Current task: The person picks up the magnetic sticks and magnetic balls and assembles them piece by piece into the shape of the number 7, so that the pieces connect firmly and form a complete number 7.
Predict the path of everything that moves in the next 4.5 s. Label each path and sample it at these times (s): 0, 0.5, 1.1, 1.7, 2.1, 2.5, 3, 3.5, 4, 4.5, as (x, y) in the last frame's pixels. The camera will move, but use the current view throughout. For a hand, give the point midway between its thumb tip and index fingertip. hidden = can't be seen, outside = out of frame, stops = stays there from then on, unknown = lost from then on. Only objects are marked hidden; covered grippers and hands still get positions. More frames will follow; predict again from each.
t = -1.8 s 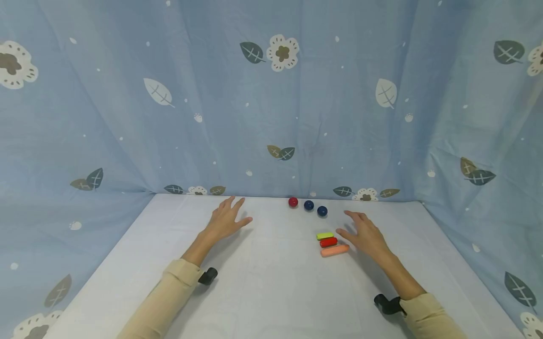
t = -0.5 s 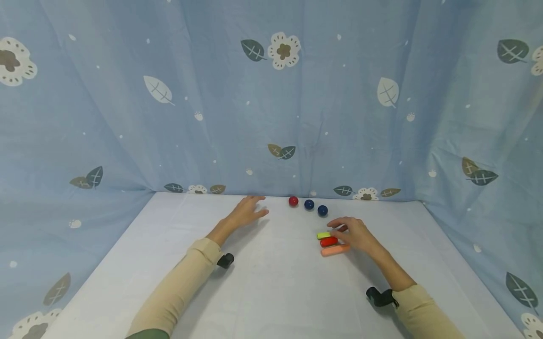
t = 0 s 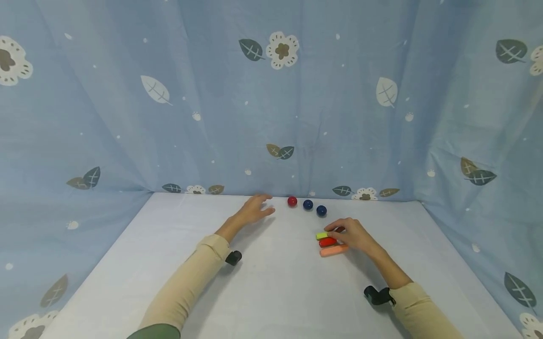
red magnetic ball: (292, 202) (292, 202) (292, 202) (292, 202) (292, 202) (292, 200) (292, 201) (292, 203) (287, 206) (281, 211)
left hand: (271, 205) (274, 203) (282, 202) (289, 199) (291, 199) (292, 201) (292, 202) (291, 204) (288, 208) (282, 213)

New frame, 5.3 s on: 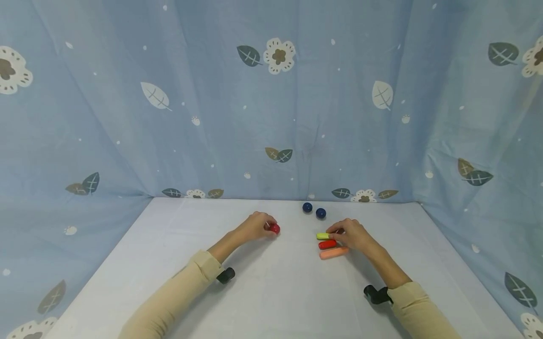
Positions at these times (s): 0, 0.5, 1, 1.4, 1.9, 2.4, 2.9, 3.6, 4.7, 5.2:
red magnetic ball: (275, 229) (271, 233) (268, 234) (263, 234) (259, 231) stops
yellow magnetic stick: (324, 236) (324, 236) (325, 236) (325, 236) (325, 235) (324, 234) (322, 232) (314, 233) (302, 234) (297, 233)
left hand: (274, 232) (270, 236) (267, 238) (263, 237) (259, 234) stops
right hand: (327, 237) (328, 237) (328, 237) (328, 237) (328, 237) (328, 236) (324, 234) (316, 235) (303, 236) (298, 234)

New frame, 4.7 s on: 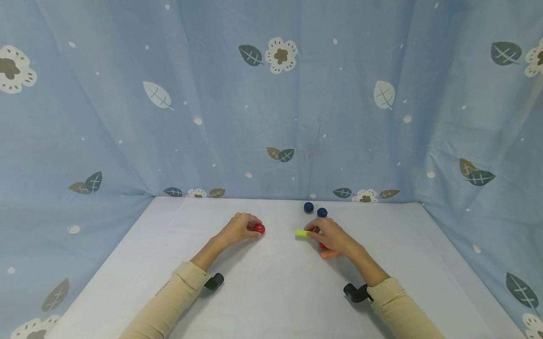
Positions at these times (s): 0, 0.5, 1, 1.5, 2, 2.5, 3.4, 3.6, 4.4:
yellow magnetic stick: (304, 234) (298, 233) (294, 233) (288, 234) (285, 232) (280, 231) (275, 227) stops
right hand: (305, 235) (299, 234) (295, 235) (289, 234) (285, 233) (280, 231) (275, 229) stops

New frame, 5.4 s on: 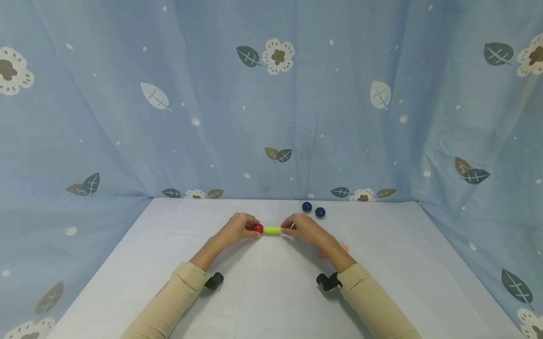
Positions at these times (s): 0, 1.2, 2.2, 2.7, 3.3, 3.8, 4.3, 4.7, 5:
right hand: (280, 232) (298, 228) (316, 216) stops

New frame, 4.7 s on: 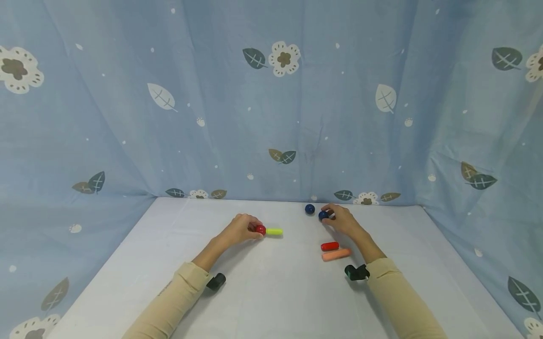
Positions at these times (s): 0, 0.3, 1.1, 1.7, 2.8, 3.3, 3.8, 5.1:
blue magnetic ball: (323, 216) (323, 216) (322, 219) (316, 221) (311, 225) (307, 226) (301, 228) (292, 233)
right hand: (322, 216) (322, 218) (320, 220) (314, 223) (309, 227) (305, 229) (299, 230) (290, 236)

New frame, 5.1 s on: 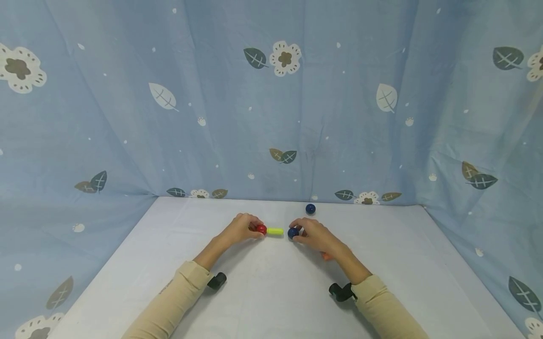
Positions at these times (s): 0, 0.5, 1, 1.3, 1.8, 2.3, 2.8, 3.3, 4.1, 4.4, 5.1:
right hand: (290, 235) (288, 236) (287, 236) (287, 236) (286, 236) (287, 235) (292, 236) (298, 239) (311, 244) (318, 247) (329, 253)

